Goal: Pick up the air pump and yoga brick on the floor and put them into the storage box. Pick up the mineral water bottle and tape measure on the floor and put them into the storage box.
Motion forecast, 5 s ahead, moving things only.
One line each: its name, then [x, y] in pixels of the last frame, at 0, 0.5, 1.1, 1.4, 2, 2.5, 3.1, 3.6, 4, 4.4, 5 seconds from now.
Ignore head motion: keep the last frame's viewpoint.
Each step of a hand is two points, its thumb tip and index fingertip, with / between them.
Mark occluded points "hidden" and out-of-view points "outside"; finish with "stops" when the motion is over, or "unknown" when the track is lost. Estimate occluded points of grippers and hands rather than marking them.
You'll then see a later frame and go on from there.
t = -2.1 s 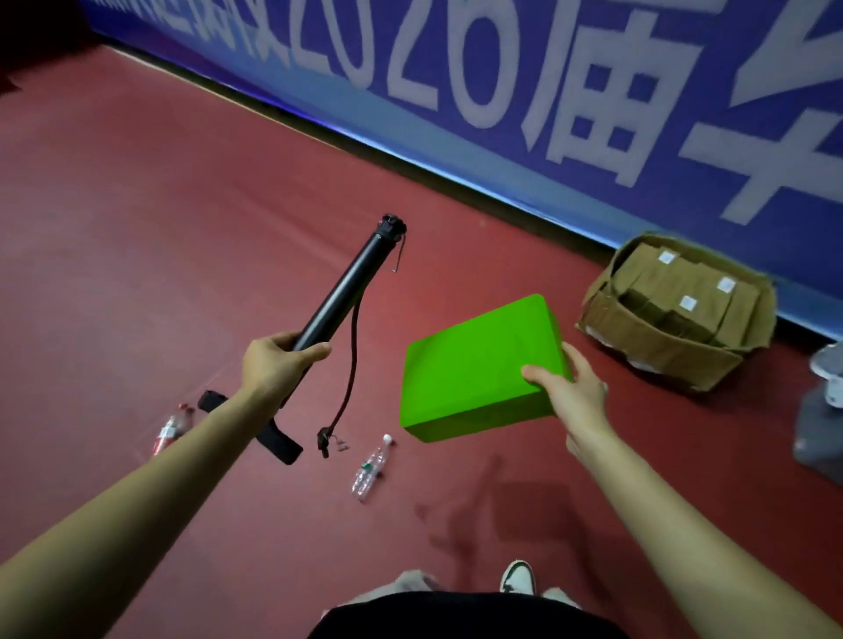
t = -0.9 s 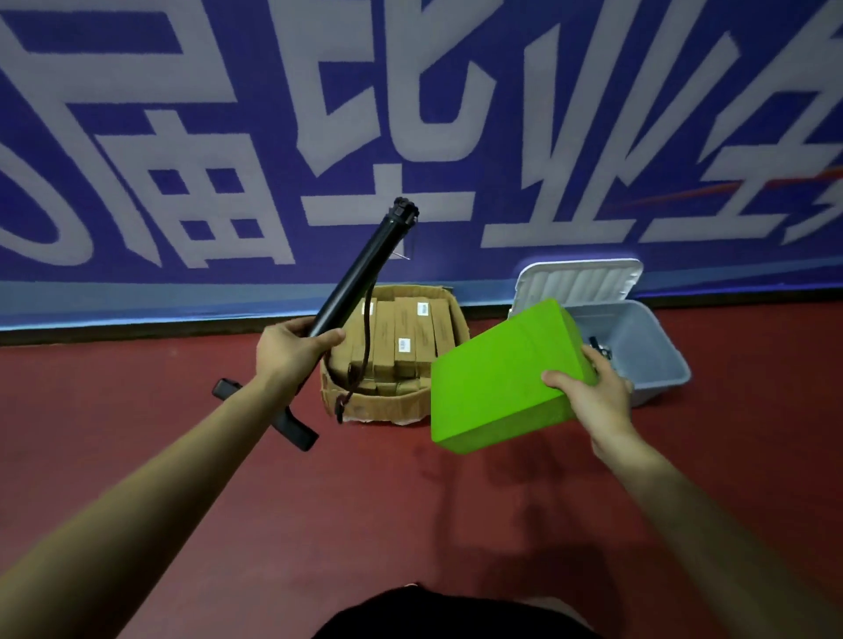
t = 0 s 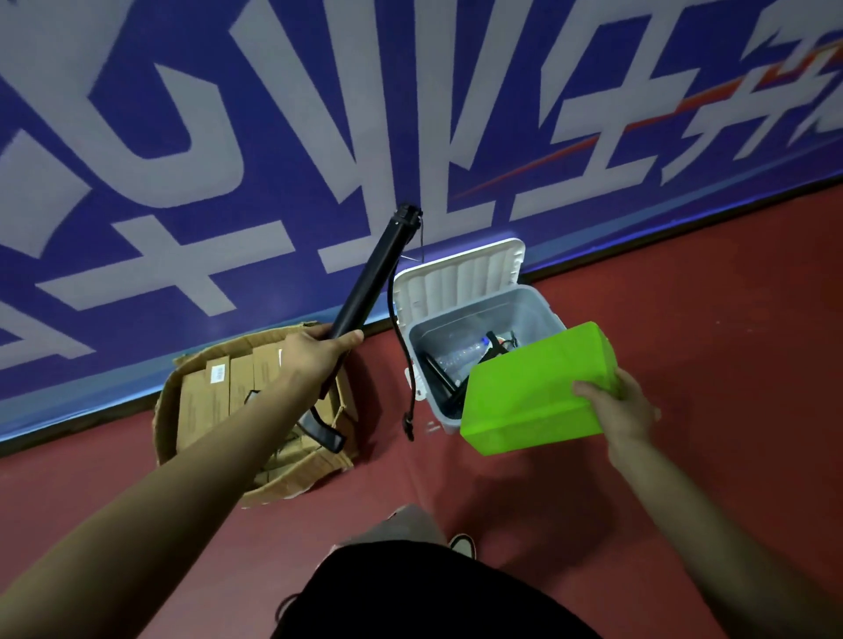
black air pump: [358, 306] [424, 296] [461, 310] [476, 338] [479, 341] [479, 341] [479, 341] [479, 341] [479, 341] [479, 341] hidden
green yoga brick: [540, 389] [567, 334] [566, 316] [547, 338] [511, 371] [511, 371] [511, 371] [511, 371] [511, 371] [511, 371] hidden
left hand: [363, 330]/[347, 328] [449, 282]/[433, 281] [492, 284]/[478, 281] [491, 312]/[483, 310] [489, 318]/[489, 320] [521, 287]/[518, 297] [542, 226]/[534, 235] [512, 259]/[503, 268] [488, 472]/[483, 476] outside outside
right hand: [565, 383]/[605, 370] [595, 310]/[626, 301] [584, 287]/[605, 282] [569, 313]/[583, 307] [557, 336]/[556, 342] [557, 285]/[552, 290] [559, 208]/[552, 219] [536, 232]/[527, 245] [507, 397]/[492, 398] outside outside

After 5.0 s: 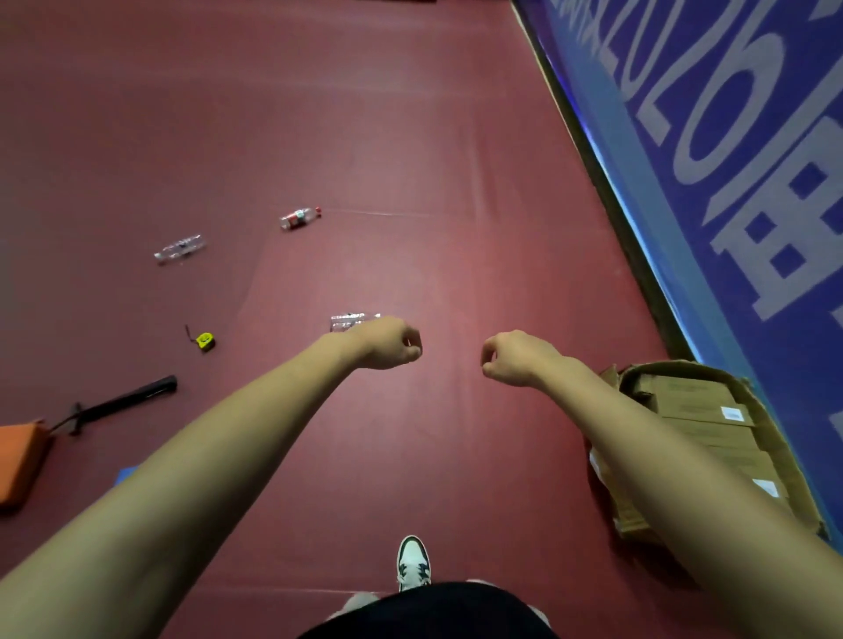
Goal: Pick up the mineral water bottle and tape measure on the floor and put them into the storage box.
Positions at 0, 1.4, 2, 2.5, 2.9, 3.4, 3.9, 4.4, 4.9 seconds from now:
red-label water bottle: [300, 217] [300, 217] [300, 217] [300, 217] [300, 217] [302, 216] [276, 203] [228, 119] [220, 82]
clear green-label water bottle: [180, 249] [180, 249] [180, 249] [180, 249] [180, 249] [182, 250] [190, 212] [168, 121] [177, 79]
left hand: [414, 350]/[416, 360] [203, 156]/[208, 165] [171, 119]/[173, 125] [166, 164]/[168, 169] [193, 224]/[191, 222] [196, 248]/[189, 243] [195, 209]/[190, 206] [169, 111]/[167, 118] [178, 63]/[181, 80]
right hand: [487, 365]/[480, 366] [292, 189]/[292, 198] [255, 137]/[259, 145] [242, 161]/[251, 166] [265, 211]/[276, 208] [281, 220]/[296, 219] [265, 197]/[278, 200] [222, 115]/[233, 116] [213, 75]/[227, 80]

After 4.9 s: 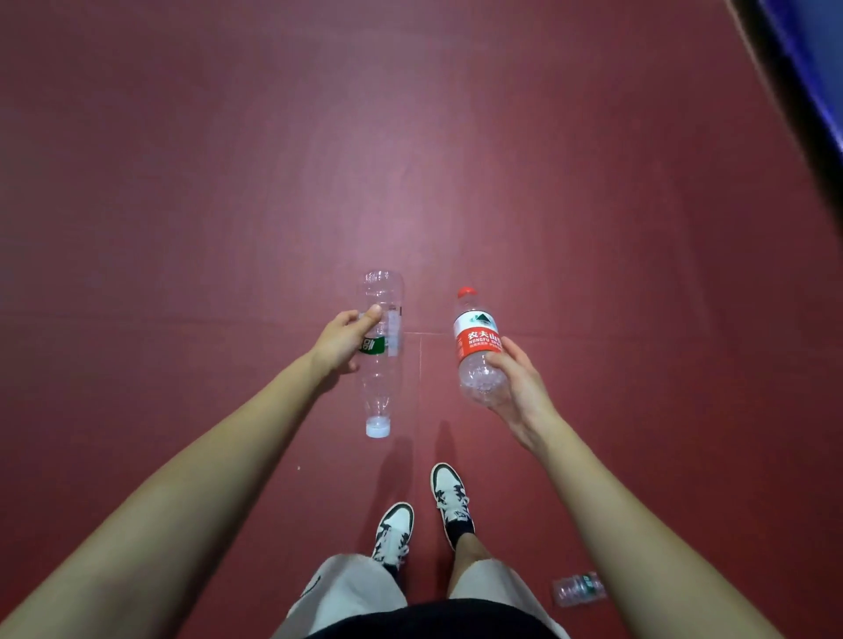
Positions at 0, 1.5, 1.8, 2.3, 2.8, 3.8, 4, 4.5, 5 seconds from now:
red-label water bottle: [479, 345] outside outside outside outside outside outside outside outside
clear green-label water bottle: [379, 349] outside outside outside outside outside outside outside outside
left hand: [378, 305]/[365, 314] outside unknown
right hand: [483, 359]/[494, 337] outside unknown

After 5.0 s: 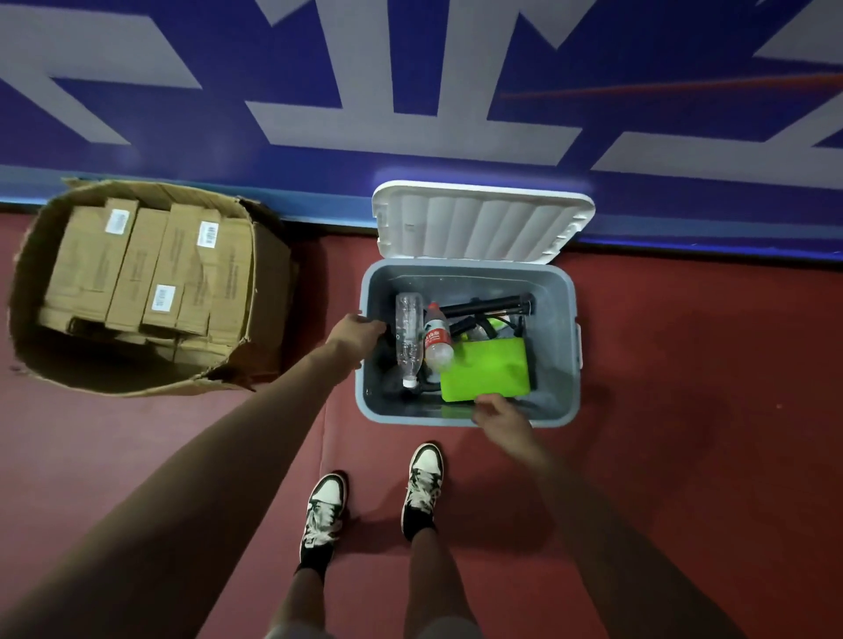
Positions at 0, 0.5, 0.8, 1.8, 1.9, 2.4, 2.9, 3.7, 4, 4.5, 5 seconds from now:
left hand: [383, 324]/[381, 329] [337, 363]/[338, 376] [284, 405]/[291, 407] outside outside outside outside outside outside outside outside
right hand: [473, 411]/[475, 400] [455, 421]/[447, 417] [403, 445]/[395, 437] outside outside outside outside outside outside outside outside

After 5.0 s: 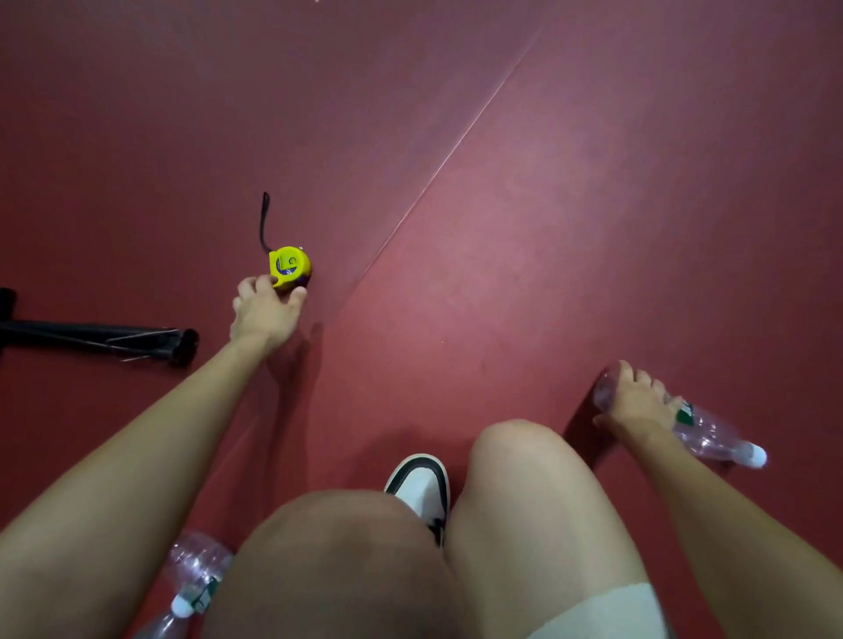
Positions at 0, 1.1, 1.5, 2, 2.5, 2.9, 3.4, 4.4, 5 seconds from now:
clear green-label water bottle: [678, 418] [579, 367] outside hidden hidden hidden hidden hidden hidden
yellow tape measure: [288, 267] [357, 271] [581, 242] hidden hidden hidden hidden hidden hidden
left hand: [298, 289]/[270, 280] [386, 281]/[368, 253] unknown
right hand: [590, 420]/[622, 363] [543, 290]/[575, 273] unknown

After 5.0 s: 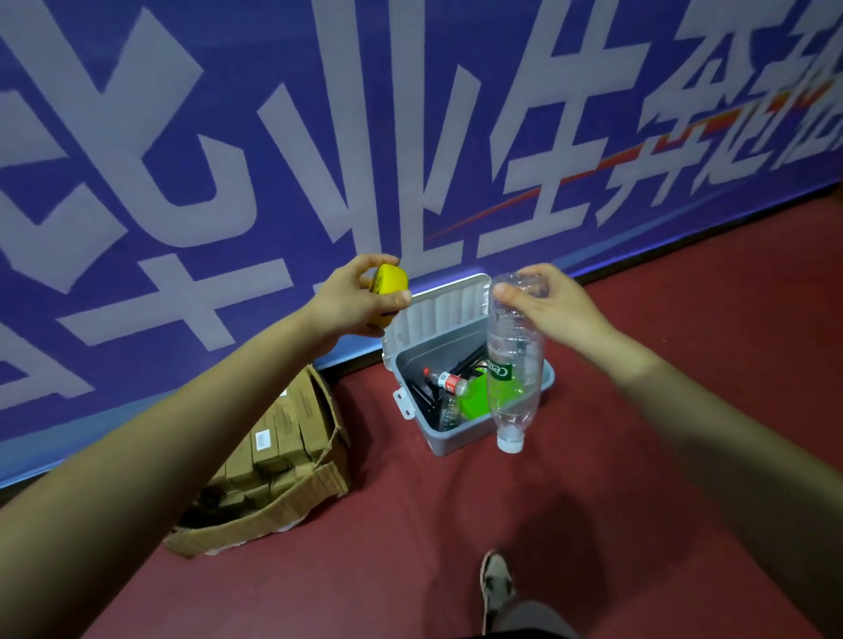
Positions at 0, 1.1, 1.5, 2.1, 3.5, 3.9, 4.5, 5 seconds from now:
clear green-label water bottle: [514, 362] [536, 351] [509, 340] [469, 367] [469, 367] [469, 367] [469, 367] hidden
yellow tape measure: [389, 283] [423, 350] [421, 386] [416, 393] [416, 393] [416, 393] [416, 393] hidden
left hand: [412, 292]/[403, 263] [465, 294]/[454, 287] [457, 316]/[443, 311] [449, 322]/[448, 322] [458, 259]/[458, 262] [462, 294]/[458, 302] [449, 453]/[442, 453] outside
right hand: [487, 286]/[509, 277] [547, 260]/[545, 269] [518, 266]/[523, 286] [516, 311]/[517, 317] [487, 253]/[482, 259] [478, 279]/[478, 285] [461, 409]/[456, 412] outside

